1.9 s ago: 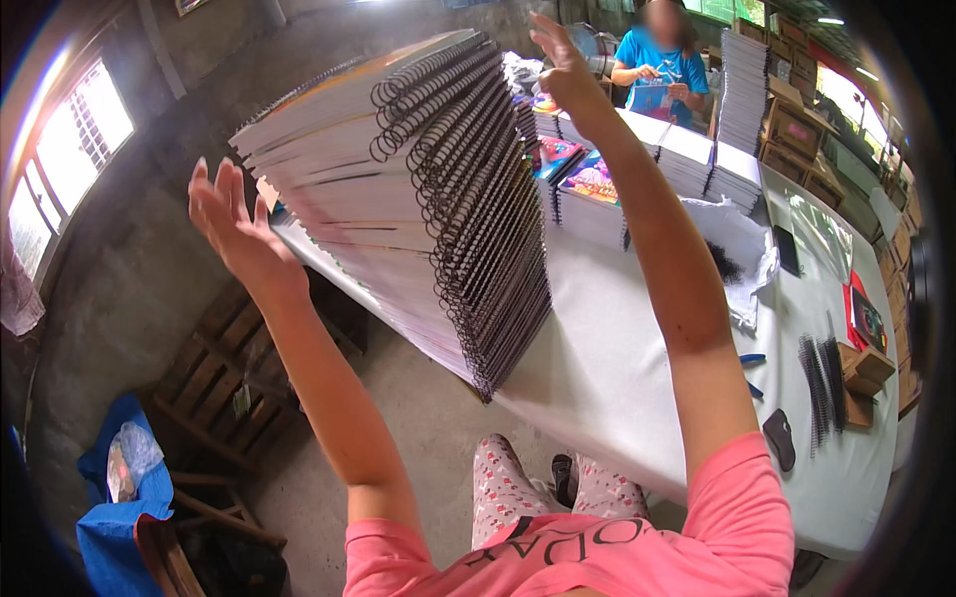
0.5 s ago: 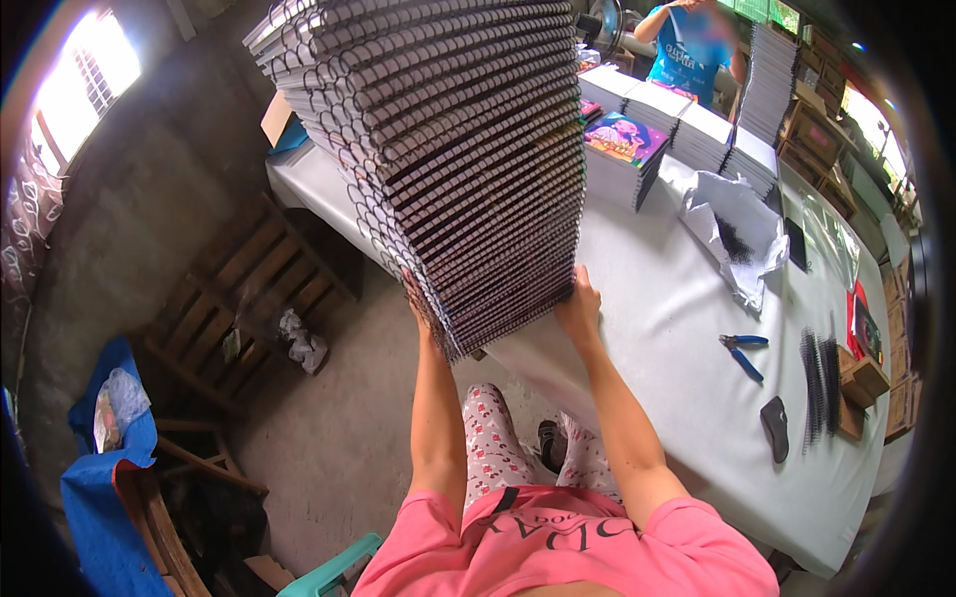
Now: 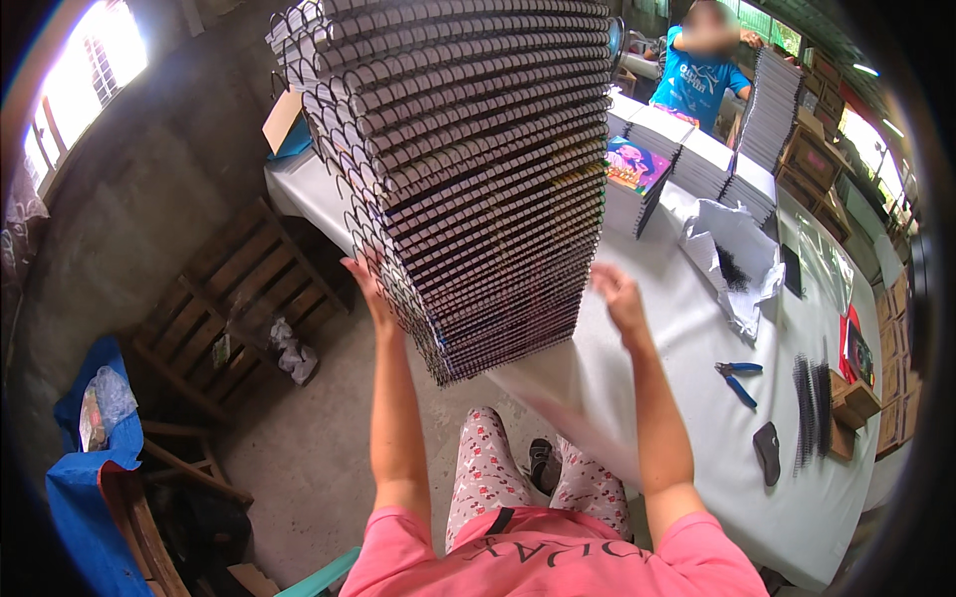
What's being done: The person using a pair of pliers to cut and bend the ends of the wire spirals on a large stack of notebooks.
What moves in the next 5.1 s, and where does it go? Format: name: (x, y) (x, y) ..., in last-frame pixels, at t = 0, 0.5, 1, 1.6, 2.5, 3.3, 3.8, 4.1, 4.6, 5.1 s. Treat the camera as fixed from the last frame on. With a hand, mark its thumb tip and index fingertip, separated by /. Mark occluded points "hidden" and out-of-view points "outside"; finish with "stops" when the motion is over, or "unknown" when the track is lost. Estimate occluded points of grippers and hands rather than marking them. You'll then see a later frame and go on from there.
tall stack of spiral notebooks: (466, 187) (457, 175) (460, 180) (469, 194) (459, 225) (477, 318) stops
blue-handled pliers: (735, 376) (735, 376) (735, 376) (735, 376) (735, 376) (735, 376) (698, 361) (665, 365) (477, 405) (465, 395)
right hand: (594, 278)/(588, 267) (588, 76)/(567, 83) (605, 81)/(584, 79) (604, 44)/(619, 6) (525, 359)/(570, 298) (735, 392)/(767, 351) (706, 374)/(722, 342) (679, 372)/(687, 345) (495, 417)/(502, 384) (470, 406)/(484, 377)

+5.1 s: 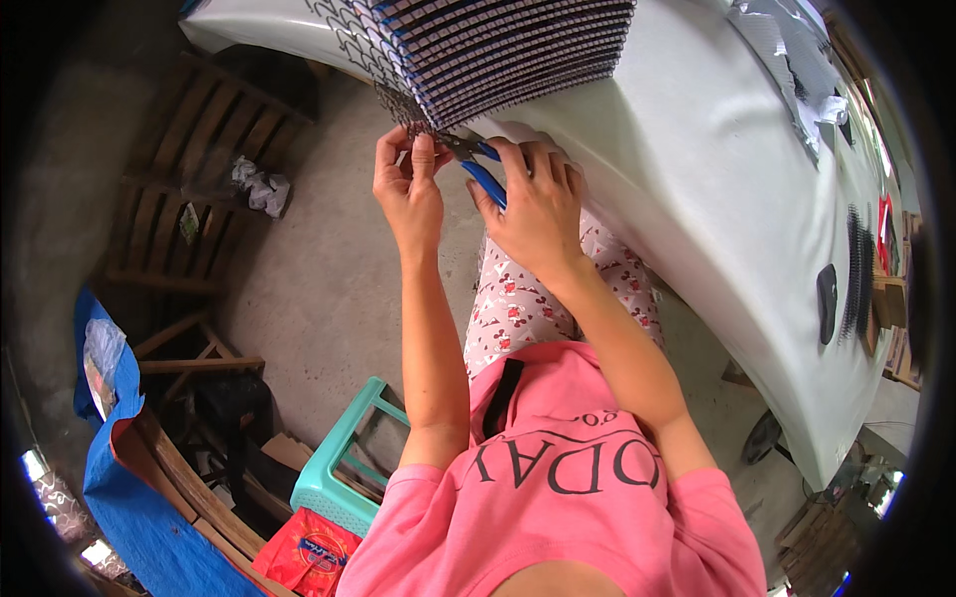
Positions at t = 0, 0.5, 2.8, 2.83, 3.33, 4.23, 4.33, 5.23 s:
blue-handled pliers: (475, 160) (488, 165) (494, 145) (493, 145) (497, 140) (494, 132) (494, 131) (510, 121)
left hand: (424, 135)/(421, 127) (423, 136)/(422, 131) (408, 123)/(421, 128) (408, 123)/(421, 128) (414, 126)/(417, 114) (371, 118)/(393, 98) (400, 110)/(401, 96) (408, 112)/(405, 100)
right hand: (481, 185)/(499, 138) (492, 192)/(502, 160) (500, 164)/(498, 119) (498, 165)/(496, 122) (498, 168)/(503, 114) (496, 172)/(505, 112) (497, 171)/(505, 111) (510, 161)/(512, 108)

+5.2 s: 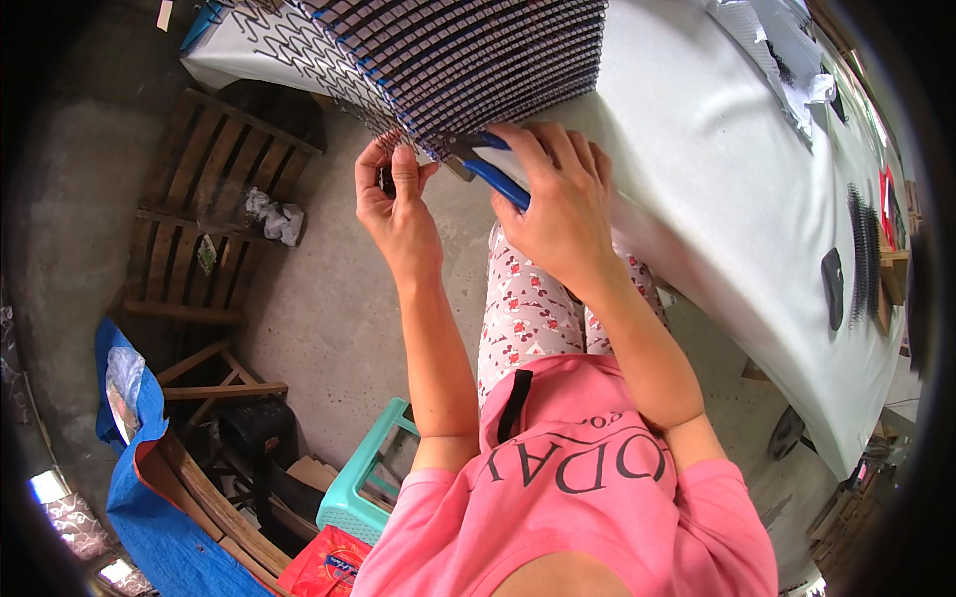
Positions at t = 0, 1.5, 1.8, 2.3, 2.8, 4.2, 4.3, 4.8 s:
blue-handled pliers: (480, 157) (462, 159) (464, 144) (456, 149) (472, 140) (458, 139) (472, 131) (456, 129)
bunch of black wire offcuts: (387, 181) (379, 173) (377, 174) (377, 173) (388, 169) (354, 166) (356, 165) (363, 159)
left hand: (400, 148)/(396, 137) (379, 137)/(382, 123) (382, 135)/(385, 124) (381, 139)/(381, 129) (350, 157)/(366, 134) (362, 128)/(361, 110) (361, 130)/(357, 104) (365, 121)/(371, 100)
right hand: (499, 186)/(495, 136) (487, 183)/(484, 137) (491, 167)/(486, 110) (478, 171)/(472, 124) (494, 161)/(489, 109) (484, 167)/(477, 121) (493, 158)/(487, 107) (484, 163)/(473, 116)

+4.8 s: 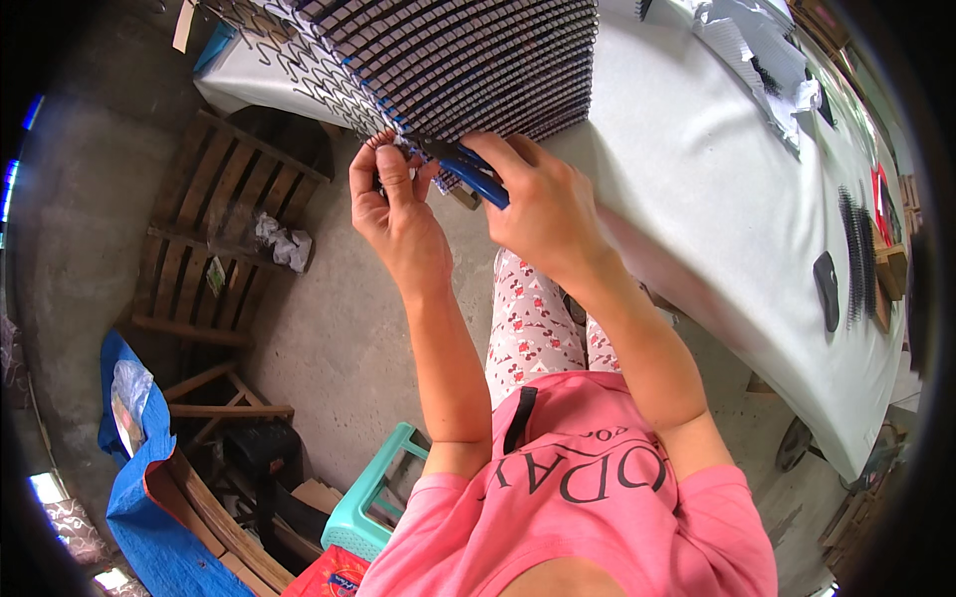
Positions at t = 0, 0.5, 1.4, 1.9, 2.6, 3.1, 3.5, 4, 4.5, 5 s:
blue-handled pliers: (463, 161) (459, 148) (456, 154) (451, 142) (452, 130) (459, 134) (451, 122) (492, 115) (766, 85) (747, 82)
bunch of black wire offcuts: (381, 188) (370, 178) (365, 182) (365, 183) (375, 166) (349, 172) (347, 173) (337, 189) (351, 222) (531, 255)
left hand: (383, 153)/(387, 134) (366, 147)/(378, 128) (381, 136)/(368, 120) (379, 143)/(373, 127) (320, 142)/(359, 115) (349, 120)/(359, 108) (347, 125)/(358, 110) (341, 133)/(345, 125) (300, 182)/(320, 153) (502, 173)/(549, 161)
right hand: (489, 192)/(479, 149) (491, 181)/(477, 117) (482, 184)/(479, 141) (478, 171)/(469, 117) (480, 167)/(473, 102) (486, 169)/(479, 107) (476, 156)/(466, 98) (552, 125)/(542, 85) (763, 107)/(778, 83) (762, 103)/(760, 84)

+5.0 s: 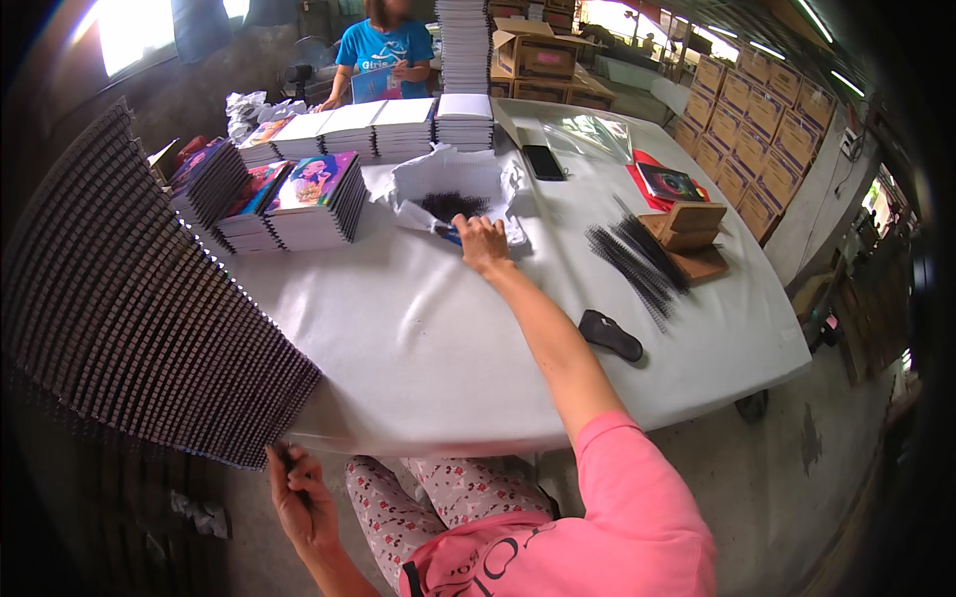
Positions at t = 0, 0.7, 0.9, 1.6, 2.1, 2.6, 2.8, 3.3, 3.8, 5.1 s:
blue-handled pliers: (450, 233) (424, 344) (429, 335) (247, 430) (224, 433) (218, 429) (217, 430) (216, 426) (220, 426) (212, 422)
white paper tray with wire scraps: (451, 199) (444, 278) (439, 266) (396, 300) stops
left hand: (265, 454)/(281, 438) (381, 217)/(394, 235) (382, 208)/(411, 218) (175, 437)/(169, 424) (171, 436)/(172, 425) (169, 436)/(173, 430) (170, 438)/(173, 429) (170, 440)/(168, 428) (171, 454)/(174, 438) (145, 426)/(157, 425)
right hand: (469, 240)/(460, 226) (447, 344)/(432, 324) (440, 342)/(435, 317) (256, 444)/(233, 405) (234, 448)/(222, 417) (236, 436)/(216, 406) (231, 443)/(216, 414) (231, 432)/(211, 401) (239, 432)/(216, 408) (234, 439)/(214, 407)

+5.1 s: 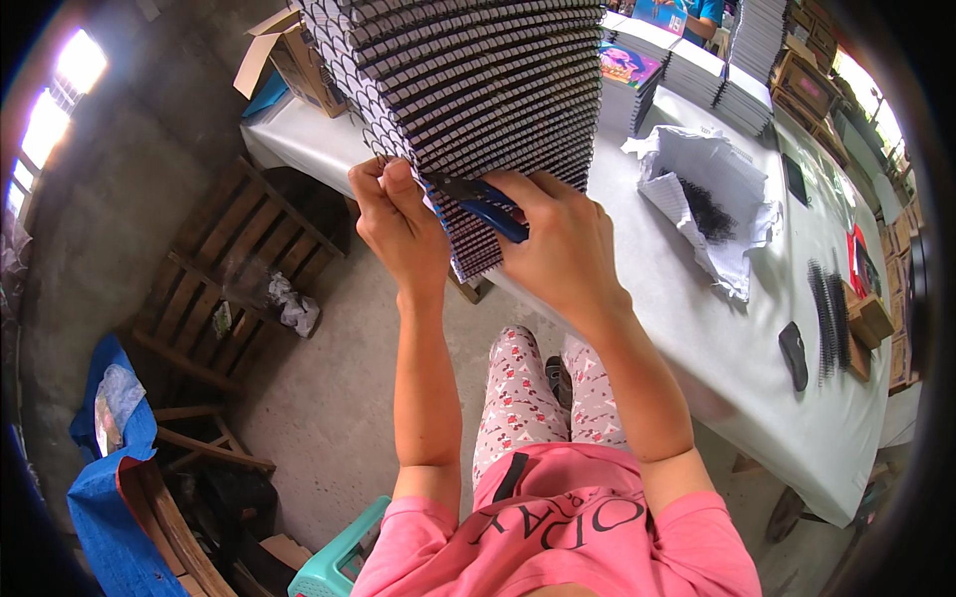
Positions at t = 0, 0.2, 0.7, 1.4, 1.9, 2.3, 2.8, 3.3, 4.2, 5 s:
blue-handled pliers: (481, 200) (488, 189) (470, 192) (501, 194) (473, 186) (487, 170) (473, 172) (486, 156) (465, 163) (471, 141)
bunch of black wire offcuts: hidden hidden hidden hidden hidden (373, 208) (374, 189) (369, 191) (365, 194) hidden
right hand: (495, 230)/(497, 186) (502, 216)/(507, 160) (483, 220)/(489, 170) (504, 223)/(506, 176) (478, 212)/(484, 168) (500, 198)/(503, 144) (481, 199)/(488, 147) (496, 189)/(500, 132) (473, 192)/(477, 148) (494, 168)/(495, 115)

